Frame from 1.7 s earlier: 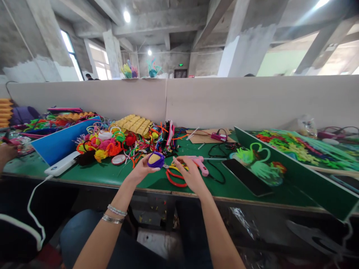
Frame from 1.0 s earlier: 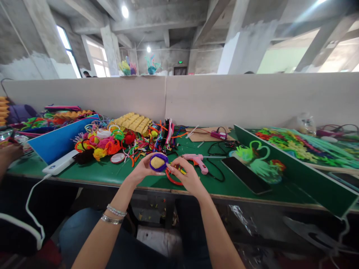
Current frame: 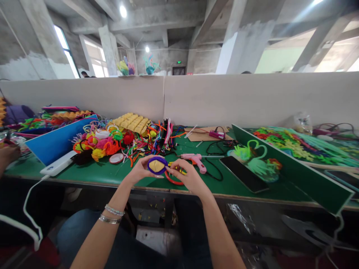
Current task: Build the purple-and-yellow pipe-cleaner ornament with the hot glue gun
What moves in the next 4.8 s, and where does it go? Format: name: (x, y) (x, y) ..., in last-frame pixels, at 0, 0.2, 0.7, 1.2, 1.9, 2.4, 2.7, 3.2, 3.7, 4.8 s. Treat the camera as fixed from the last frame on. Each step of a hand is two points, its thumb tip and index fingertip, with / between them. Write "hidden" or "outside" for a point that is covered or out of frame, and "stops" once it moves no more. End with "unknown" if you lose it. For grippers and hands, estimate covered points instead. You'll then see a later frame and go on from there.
left hand: (159, 179)/(161, 159) (159, 178)/(162, 158) (161, 180)/(163, 160) (161, 180)/(164, 161) (161, 174)/(159, 156) (161, 173)/(159, 155) (161, 173)/(159, 156) (161, 167)/(159, 156) (157, 157)/(163, 157) (161, 168)/(161, 157)
right hand: (169, 169)/(172, 171) (169, 169)/(171, 171) (170, 171)/(172, 172) (171, 171)/(173, 173) (171, 168)/(170, 161) (170, 168)/(169, 161) (170, 168)/(168, 162) (169, 171)/(169, 161) stops

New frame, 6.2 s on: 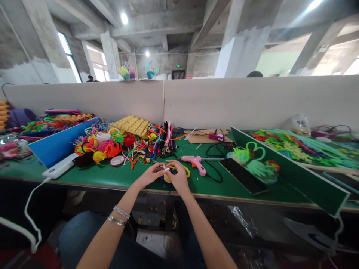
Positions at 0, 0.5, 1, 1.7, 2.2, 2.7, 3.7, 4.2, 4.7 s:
purple-and-yellow pipe-cleaner ornament: (165, 173) (161, 163) (160, 162) (159, 163) (159, 162) (169, 161) (170, 166) (172, 164) (174, 157)
left hand: (168, 172)/(168, 166) (163, 170)/(163, 158) (159, 166)/(159, 157) (156, 166)/(159, 161) (157, 165)/(158, 158) (162, 167)/(156, 151) (167, 175)/(165, 158) (166, 173)/(163, 156) (164, 172)/(160, 155)
right hand: (166, 168)/(167, 167) (173, 162)/(174, 162) (166, 167)/(168, 170) (165, 169)/(169, 172) (167, 170)/(169, 163) (169, 170)/(173, 155) (172, 176)/(172, 159) (173, 172)/(174, 157) (179, 158)/(174, 155)

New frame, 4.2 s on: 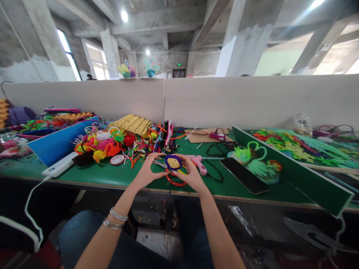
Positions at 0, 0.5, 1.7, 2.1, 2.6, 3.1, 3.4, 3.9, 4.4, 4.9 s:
purple-and-yellow pipe-cleaner ornament: (173, 163) (175, 156) (163, 166) (162, 166) (162, 166) (161, 167) (160, 168) (158, 162) (160, 161) (160, 159)
left hand: (167, 173)/(164, 155) (165, 171)/(161, 154) (161, 174)/(164, 159) (165, 173)/(163, 158) (164, 174)/(164, 159) (163, 176)/(162, 161) (162, 177)/(161, 161) (163, 169)/(160, 158) (161, 163)/(161, 156) (160, 158)/(162, 157)
right hand: (174, 171)/(175, 156) (180, 158)/(175, 154) (164, 176)/(166, 156) (168, 172)/(164, 159) (168, 171)/(164, 160) (168, 174)/(164, 161) (168, 175)/(164, 162) (166, 175)/(163, 162) (171, 165)/(168, 154) (167, 166)/(167, 154)

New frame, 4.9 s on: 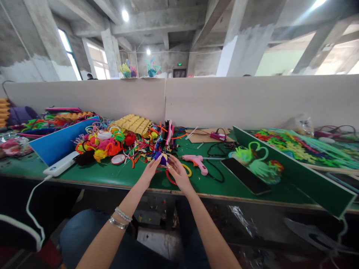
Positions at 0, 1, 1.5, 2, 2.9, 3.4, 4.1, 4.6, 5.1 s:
purple-and-yellow pipe-cleaner ornament: (161, 159) (161, 162) (161, 162) (161, 162) (161, 165) (161, 165) (161, 164) (161, 165) (162, 167)
left hand: (161, 157)/(163, 157) (161, 159)/(161, 164) (160, 158)/(162, 162) (160, 158)/(161, 164) (161, 163)/(163, 164) (162, 164)/(163, 166) (159, 158)/(163, 162) (160, 160)/(163, 163) (161, 163)/(164, 165)
right hand: (169, 166)/(169, 153) (167, 169)/(168, 153) (166, 170)/(167, 153) (165, 171)/(166, 154) (163, 175)/(168, 153) stops

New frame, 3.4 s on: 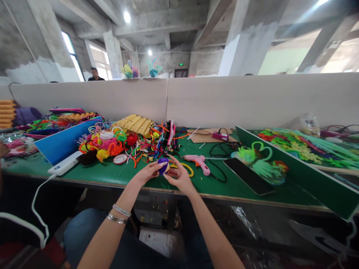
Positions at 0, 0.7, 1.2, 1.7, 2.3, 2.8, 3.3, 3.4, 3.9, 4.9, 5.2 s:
left hand: (164, 164)/(165, 166) (161, 158)/(165, 162) (162, 160)/(165, 163) (163, 163)/(166, 165) (167, 170)/(168, 160) (167, 172)/(167, 161) (168, 176)/(169, 161) (168, 176)/(169, 161) stops
right hand: (164, 176)/(172, 151) (166, 173)/(169, 155) (166, 173)/(168, 156) (165, 175)/(172, 153) (173, 173)/(175, 154) (173, 167)/(170, 155) (172, 167)/(169, 155) (172, 167)/(169, 156) (172, 168)/(169, 156) (172, 173)/(168, 157) (170, 170)/(167, 157)

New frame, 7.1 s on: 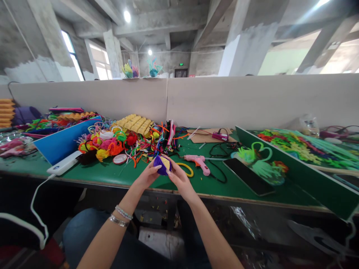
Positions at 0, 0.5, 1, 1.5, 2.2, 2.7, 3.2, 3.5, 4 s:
purple-and-yellow pipe-cleaner ornament: (162, 164) (161, 165) (163, 166) (165, 166) (167, 162) (166, 158) (168, 159) (169, 159) (166, 161)
left hand: (161, 167)/(163, 158) (159, 167)/(162, 159) (161, 173)/(165, 161) (163, 179)/(164, 157) (164, 164)/(167, 153) (164, 164)/(162, 152) (164, 165)/(160, 148) (164, 163)/(162, 148) (169, 169)/(165, 152)
right hand: (167, 171)/(164, 154) (166, 174)/(164, 155) (171, 175)/(166, 156) (168, 179)/(168, 157) (172, 173)/(171, 155) (172, 172)/(176, 150) (173, 167)/(173, 151) (174, 165)/(175, 151) (168, 168)/(171, 153)

